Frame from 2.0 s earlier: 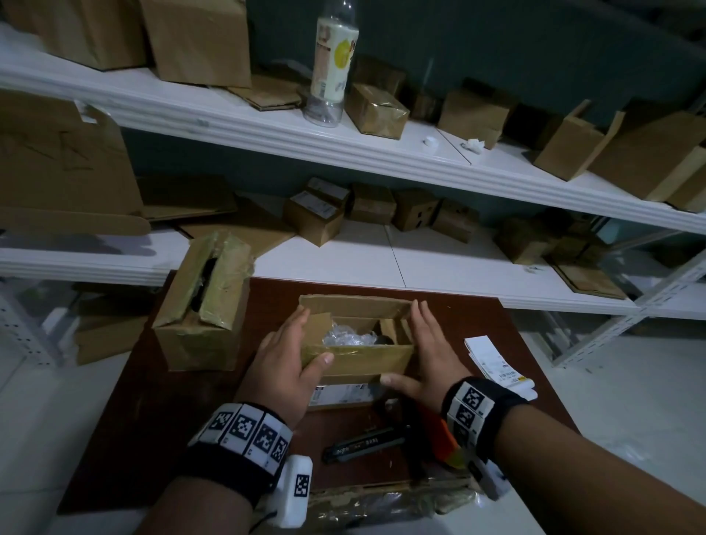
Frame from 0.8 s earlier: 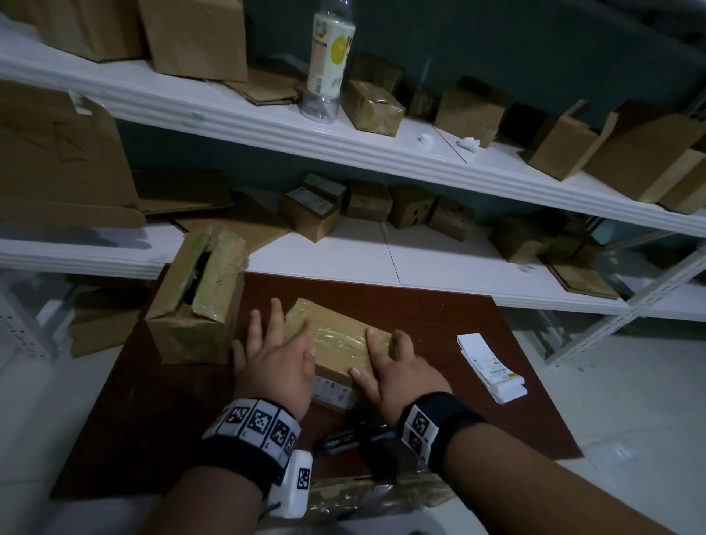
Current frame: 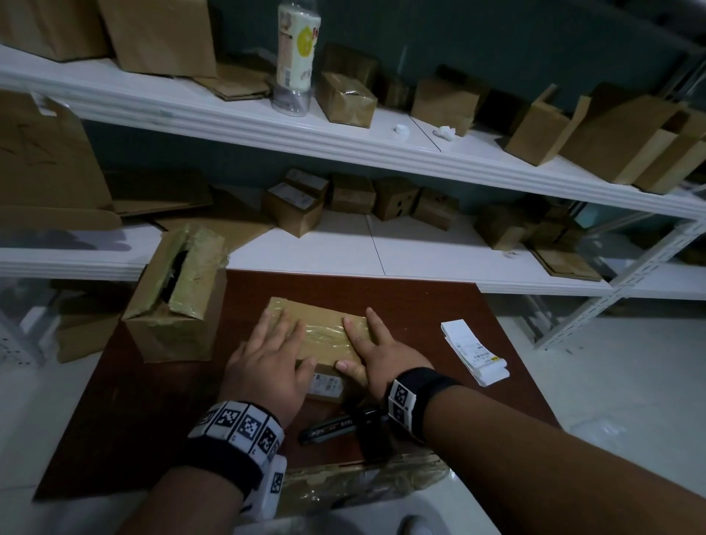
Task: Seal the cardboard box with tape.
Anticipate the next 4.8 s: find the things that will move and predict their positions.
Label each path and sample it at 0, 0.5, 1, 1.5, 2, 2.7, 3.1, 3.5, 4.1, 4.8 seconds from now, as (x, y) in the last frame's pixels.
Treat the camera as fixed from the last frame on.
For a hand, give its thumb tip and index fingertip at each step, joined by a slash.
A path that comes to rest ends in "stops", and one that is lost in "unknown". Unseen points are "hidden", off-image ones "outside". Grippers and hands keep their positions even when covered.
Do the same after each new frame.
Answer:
small cardboard box with label: (318, 345) (329, 352) (331, 353) (329, 355) (288, 359) (288, 359) (288, 359) (288, 359) (288, 346) (295, 350)
orange tape dispenser: hidden hidden (410, 391) (432, 304) (322, 309) (346, 314) (372, 325) (365, 337) (367, 337) (376, 339)
left hand: (313, 352)/(302, 316) (316, 352)/(302, 315) (325, 349)/(307, 310) (312, 317)/(302, 298) (289, 298)/(300, 308) (239, 290)/(251, 309) (222, 300)/(233, 312) (239, 311)/(239, 335) (257, 322)/(254, 356) (282, 319)/(259, 303)
right hand: (336, 364)/(342, 319) (365, 351)/(383, 309) (399, 397)/(424, 378) (429, 265)/(440, 289) (326, 276)/(347, 285) (349, 288)/(370, 293) (366, 298)/(389, 304) (362, 315)/(386, 321) (361, 315)/(388, 321) (366, 316)/(389, 320)

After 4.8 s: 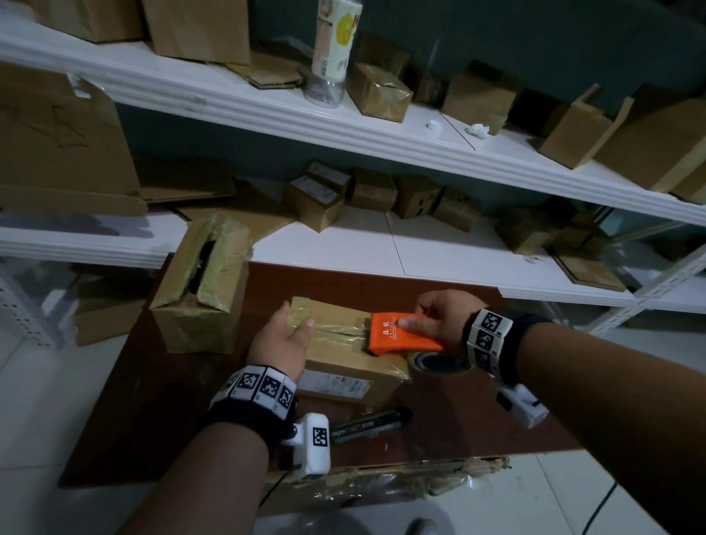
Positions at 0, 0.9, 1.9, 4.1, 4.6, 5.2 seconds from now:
small cardboard box with label: (340, 352) (319, 347) (312, 344) (299, 345) (300, 344) (310, 350)
orange tape dispenser: (414, 343) (410, 357) (412, 349) (419, 374) stops
left hand: (308, 316)/(285, 298) (343, 323)/(338, 297) (347, 336)/(345, 309) (269, 311)/(261, 330) (245, 307)/(255, 340) (251, 315)/(259, 331)
right hand: (396, 318)/(418, 323) (395, 337)/(420, 343) (424, 337)/(434, 333) (359, 318)/(356, 317) unknown

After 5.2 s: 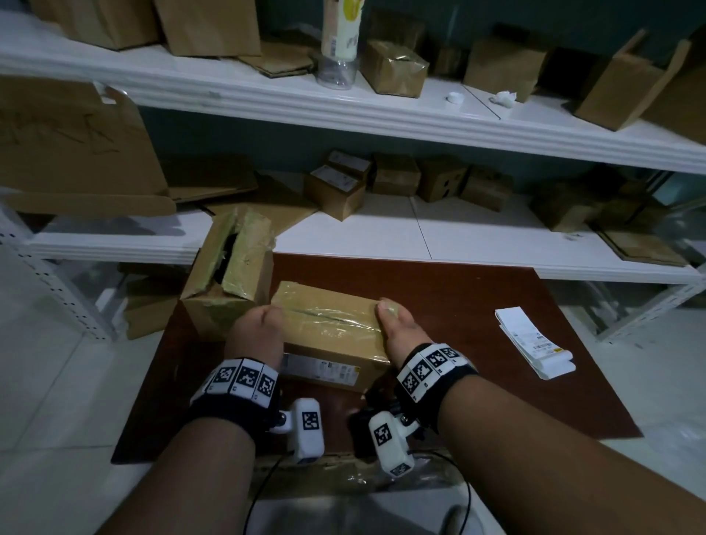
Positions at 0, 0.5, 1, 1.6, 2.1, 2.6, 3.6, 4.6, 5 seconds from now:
small cardboard box with label: (330, 333) (352, 337) (365, 336) (416, 331) (423, 321) (536, 335) stops
orange tape dispenser: (444, 356) (444, 356) (444, 356) (463, 364) (484, 351) (547, 342) (520, 366) (508, 364) (527, 371)
left hand: (273, 302)/(283, 318) (281, 302)/(276, 322) (287, 302)/(280, 320) (432, 344)/(349, 306) (376, 367)/(381, 295) (493, 277)/(461, 302) (399, 317)/(398, 318) (456, 373)/(457, 374) (384, 328)/(387, 300)
right hand: (382, 299)/(383, 301) (470, 311)/(444, 314) (439, 304)/(422, 319) (448, 338)/(452, 343) (471, 363)/(475, 343) (502, 323)/(495, 331) (488, 355)/(473, 335) (474, 357)/(465, 333) (489, 362)/(471, 336)

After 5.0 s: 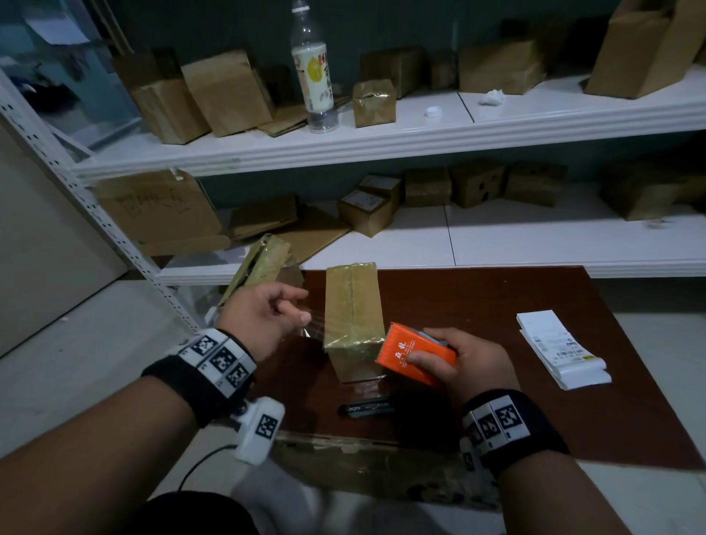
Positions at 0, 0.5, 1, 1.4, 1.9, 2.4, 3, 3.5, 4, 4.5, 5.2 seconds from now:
orange tape dispenser: (416, 357) (416, 355) (443, 337) (445, 363) (478, 377) stops
left hand: (311, 321)/(311, 298) (364, 380)/(364, 374) (398, 400)/(380, 386) (334, 358)/(325, 336) (337, 330)/(318, 309) (333, 326)/(314, 311) (324, 338)/(306, 324) (337, 361)/(321, 342) (328, 360)/(311, 343) (323, 354)/(307, 340) (322, 350)/(305, 338)
right hand: (403, 352)/(419, 333) (404, 344)/(428, 335) (442, 332)/(462, 324) (442, 356)/(464, 349) (390, 325)/(352, 341) (369, 351)/(378, 355) (382, 347)/(390, 318) (392, 328)/(388, 327) (365, 350)/(374, 353) (365, 363)/(369, 354) (373, 345)/(378, 349)

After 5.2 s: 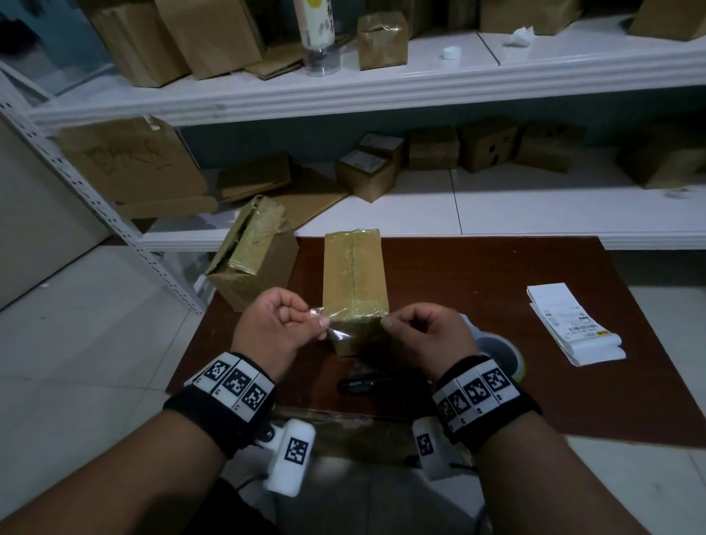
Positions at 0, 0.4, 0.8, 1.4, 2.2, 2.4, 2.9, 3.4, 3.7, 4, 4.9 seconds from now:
small cardboard box with label: (355, 289) (354, 288) (349, 285) (348, 284) (349, 281) (349, 281) (348, 276) (336, 284) (338, 280) (348, 277) (362, 292)
left hand: (324, 326)/(304, 312) (334, 328)/(316, 294) (332, 326)/(309, 281) (326, 322)/(321, 301) (322, 308)/(319, 306) (323, 306)/(318, 304) (350, 286)/(312, 261) (321, 285)/(304, 272) (327, 280)/(316, 262) (369, 305)/(344, 271) (343, 315)/(362, 272)
right hand: (381, 321)/(386, 324) (385, 315)/(389, 320) (378, 313)/(381, 314) (382, 311)/(388, 321) (369, 290)/(384, 287) (359, 289)/(371, 290) (379, 290)/(366, 303) (373, 306)/(358, 317) (385, 287)/(362, 322) (426, 280)/(398, 298) (417, 288)/(402, 292)

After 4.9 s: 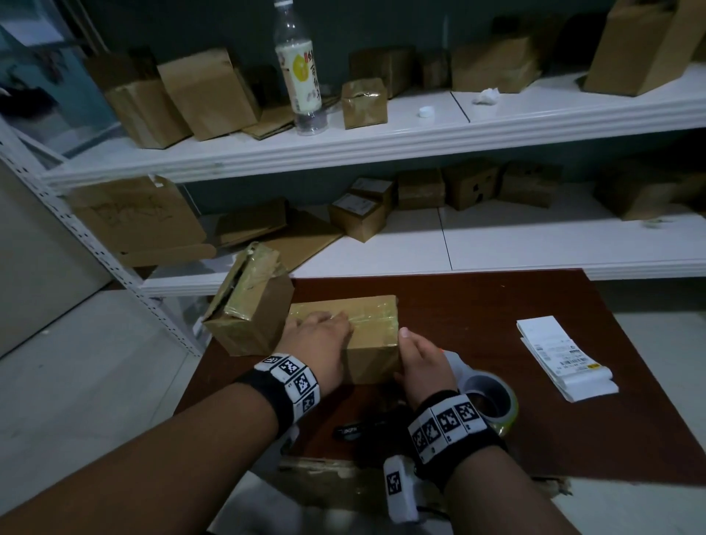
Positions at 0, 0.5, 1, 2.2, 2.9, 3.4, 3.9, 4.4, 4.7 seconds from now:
small cardboard box with label: (351, 336) (351, 335) (361, 334) (360, 341) (365, 336) stops
orange tape dispenser: (483, 395) (483, 395) (483, 395) (451, 375) (432, 354) (416, 364) (425, 367) (462, 346) (456, 368)
left hand: (335, 359)/(352, 315) (359, 373)/(372, 321) (385, 371)/(375, 321) (368, 381)/(384, 345) (390, 314)/(396, 338) (380, 326)/(373, 350) (374, 318)/(363, 332) (453, 339)/(459, 357) (390, 328)/(400, 324)
right hand: (404, 329)/(391, 334) (409, 322)/(388, 349) (415, 315)/(408, 314) (446, 403)/(479, 361) (456, 330)/(452, 360) (422, 356)/(433, 368) (430, 358)/(444, 367) (476, 357)/(490, 349) (469, 390)/(480, 375)

